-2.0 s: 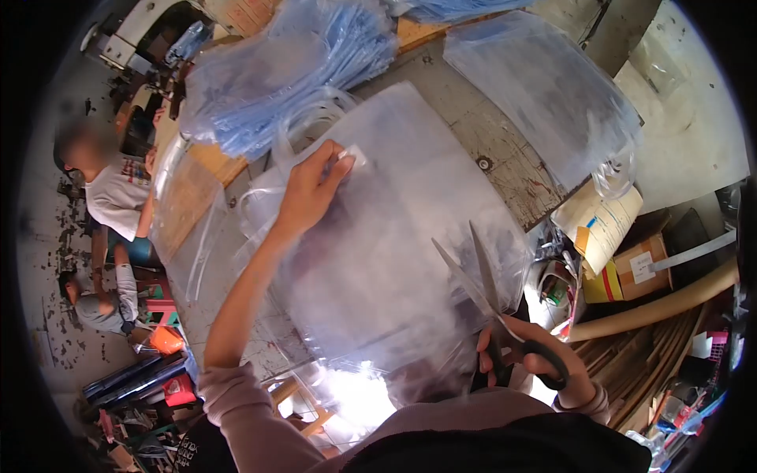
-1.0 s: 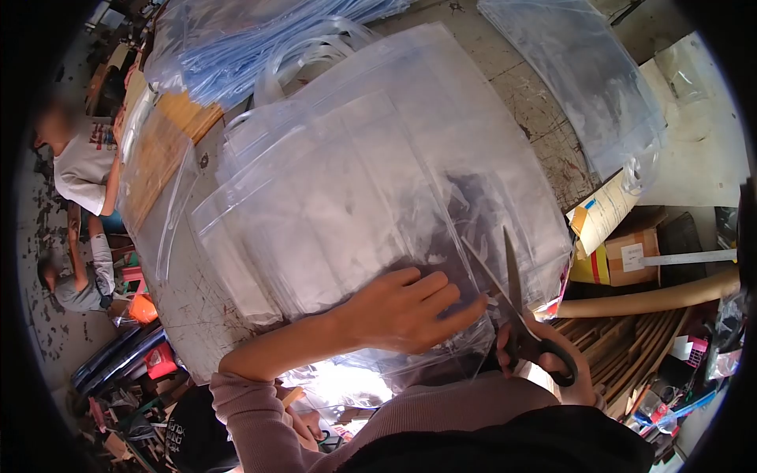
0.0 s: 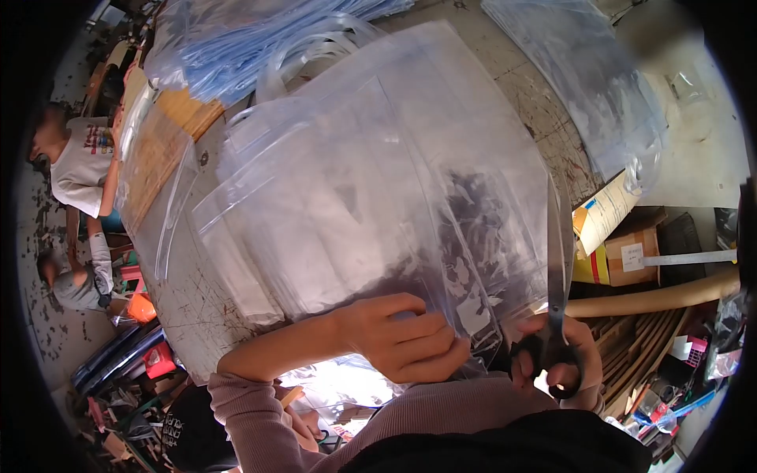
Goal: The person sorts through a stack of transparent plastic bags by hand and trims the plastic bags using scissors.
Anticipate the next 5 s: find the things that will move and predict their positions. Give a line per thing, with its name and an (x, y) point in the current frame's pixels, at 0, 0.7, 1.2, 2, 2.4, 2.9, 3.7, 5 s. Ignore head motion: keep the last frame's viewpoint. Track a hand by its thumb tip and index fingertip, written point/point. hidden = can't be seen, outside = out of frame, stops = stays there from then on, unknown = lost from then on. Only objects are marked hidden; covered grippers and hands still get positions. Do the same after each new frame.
black-handled scissors: (556, 307) (485, 330) (489, 315) (486, 310) (486, 305) (484, 294) (487, 307) (486, 301)
left hand: (449, 335)/(463, 338) (452, 328)/(463, 336) (443, 285)/(458, 277) (428, 301)/(458, 277) (429, 303)/(457, 275) (416, 292)/(455, 268) (420, 297)/(456, 272) (433, 301)/(458, 275)
right hand: (561, 377)/(521, 323) (474, 405)/(479, 348) (486, 389)/(479, 344) (471, 381)/(482, 338) (476, 381)/(485, 339) (475, 369)/(469, 321) (468, 377)/(476, 333) (473, 375)/(481, 327)

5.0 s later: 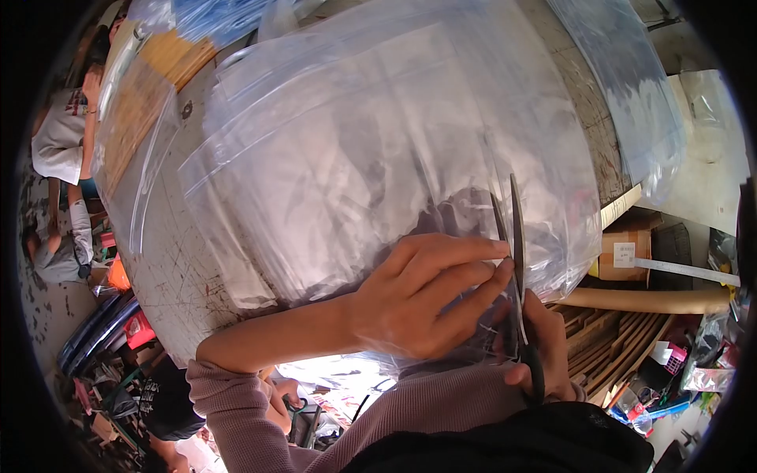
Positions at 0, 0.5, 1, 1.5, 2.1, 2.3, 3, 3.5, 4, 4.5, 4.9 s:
black-handled scissors: (518, 298) (516, 294) (518, 294) (515, 287) (516, 291) (517, 289) (517, 286) (517, 284) (513, 282) (515, 280) (519, 278)
left hand: (462, 295)/(498, 270) (452, 292)/(494, 259) (461, 300)/(493, 261) (461, 298)/(496, 259) (459, 299)/(494, 260) (462, 300)/(496, 260) (464, 306)/(498, 261) (442, 288)/(494, 253) (447, 299)/(492, 257) (445, 285)/(488, 248) (452, 302)/(497, 257)
right hand: (508, 384)/(502, 323) (506, 381)/(505, 320) (510, 377)/(504, 321) (501, 374)/(504, 321) (499, 382)/(506, 322) (503, 379)/(504, 321) (506, 381)/(504, 318) (503, 384)/(505, 313) (484, 385)/(512, 323) (494, 383)/(504, 317) (493, 383)/(511, 320)

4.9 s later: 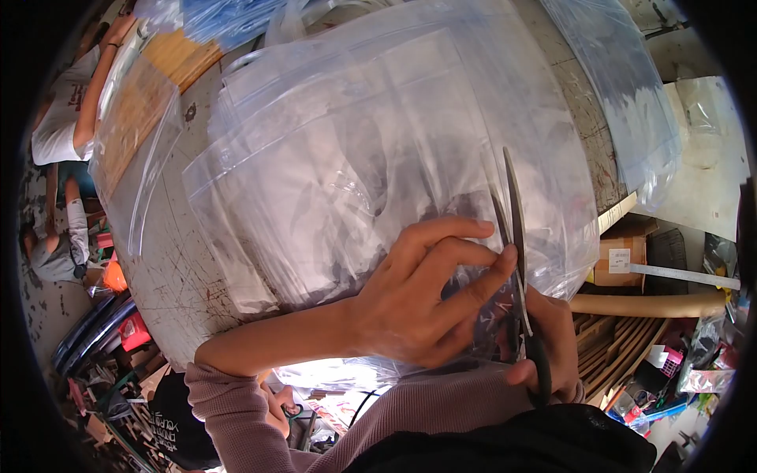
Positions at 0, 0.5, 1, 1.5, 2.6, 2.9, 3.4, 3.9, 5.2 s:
black-handled scissors: (520, 284) (522, 283) (512, 303) (523, 325) (588, 300) (577, 178) (566, 170) (566, 170) (574, 277)
transparent plastic bag: (355, 203) (355, 201) (350, 207) (354, 214) (350, 224) (353, 230) (366, 226) (375, 251) (319, 307)
left hand: (455, 307)/(500, 264) (451, 308)/(496, 261) (455, 271)/(484, 225) (458, 257)/(470, 233) (472, 277)/(494, 254) (452, 248)/(466, 194) (437, 87)/(427, 54) (439, 101)/(442, 77) (451, 441)/(497, 416)
right hand: (497, 385)/(512, 324) (524, 379)/(510, 320) (506, 406)/(504, 320) (537, 409)/(506, 336) (546, 359)/(566, 285) (571, 248)/(618, 200) unknown

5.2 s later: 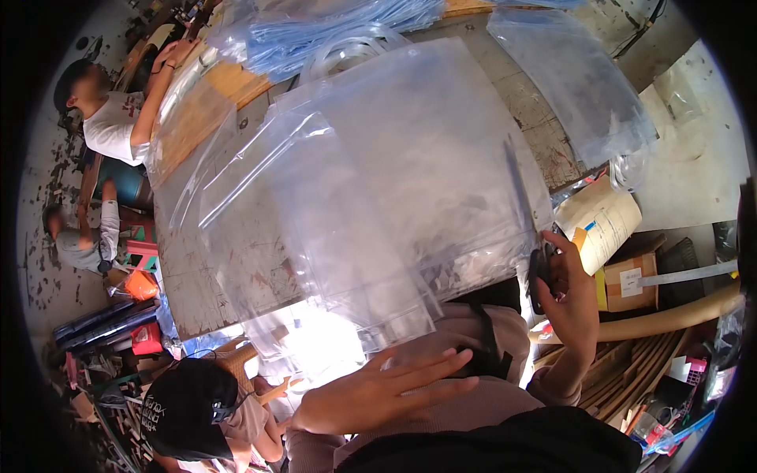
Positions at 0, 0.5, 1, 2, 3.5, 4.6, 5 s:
black-handled scissors: (533, 234) (532, 240) (543, 272) (480, 283) (484, 294) (475, 290) (478, 291)
transparent plastic bag: (313, 242) (307, 231) (333, 193) (347, 193) stops
left hand: (425, 410)/(470, 374) (423, 283)/(408, 237) (421, 285)/(411, 301) (406, 295)/(432, 279) (426, 290)/(447, 268) (403, 286)/(406, 311) (434, 288)/(450, 275)
right hand: (537, 284)/(545, 238) (522, 294)/(545, 236) (513, 313)/(537, 266) (464, 341)/(495, 299) (476, 354)/(483, 318) (458, 347)/(489, 302) (468, 351)/(481, 313)

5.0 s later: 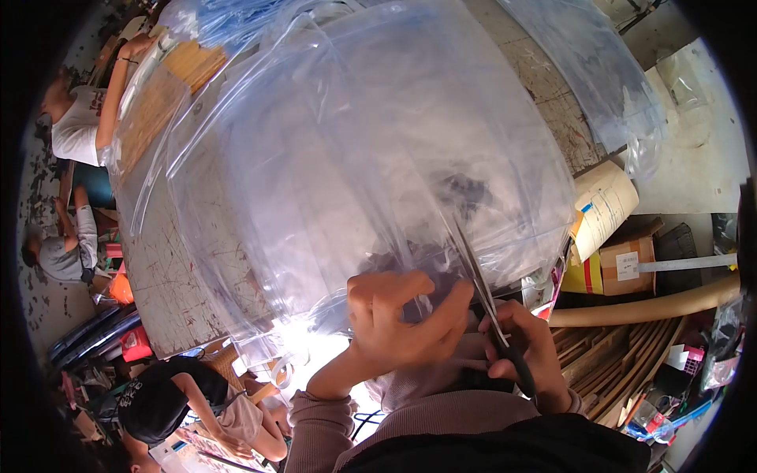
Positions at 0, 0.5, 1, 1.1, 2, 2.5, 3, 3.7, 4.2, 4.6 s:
black-handled scissors: (486, 303) (486, 302) (489, 296) (487, 294) (488, 304) (486, 301) (482, 300) (482, 295) (480, 291) (478, 287)
left hand: (433, 304)/(454, 291) (435, 309)/(463, 272) (439, 305)/(462, 284) (442, 298)/(463, 283) (442, 297)/(465, 280) (444, 298)/(463, 276) (444, 302)/(461, 280) (457, 304)/(462, 287) (453, 308)/(460, 291) (453, 322)/(459, 298)
right hand: (474, 375)/(486, 323) (473, 377)/(490, 320) (468, 359)/(509, 306) (469, 360)/(506, 306) (488, 375)/(484, 323) (486, 379)/(482, 325) (479, 373)/(480, 320) (479, 376)/(474, 314) unknown

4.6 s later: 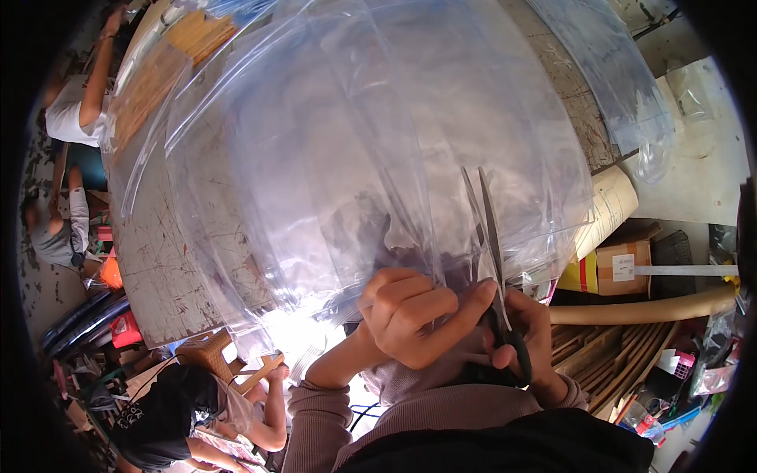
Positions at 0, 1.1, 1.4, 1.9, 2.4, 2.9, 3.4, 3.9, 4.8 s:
black-handled scissors: (496, 279) (501, 275) (545, 286) (517, 298) (515, 291) (515, 294) (512, 298) (515, 297) (582, 172)
transparent plastic bag: (325, 171) (333, 169) (333, 170) (346, 198) (349, 200) (349, 202) (350, 209) (353, 211) (331, 207)
left hand: (472, 315)/(483, 290) (471, 318)/(484, 311) (459, 312)/(485, 308) (482, 338)/(516, 319) (490, 337)/(520, 318) (487, 339)/(518, 321) (515, 356)/(514, 330) (518, 356)/(516, 333) (467, 345)/(490, 344)
right hand: (489, 367)/(480, 304) (493, 355)/(491, 287) (513, 352)/(521, 295) (497, 361)/(508, 312) (501, 368)/(504, 313) (503, 365)/(503, 315) (497, 364)/(505, 305) (506, 370)/(503, 309) (583, 207)/(609, 170)

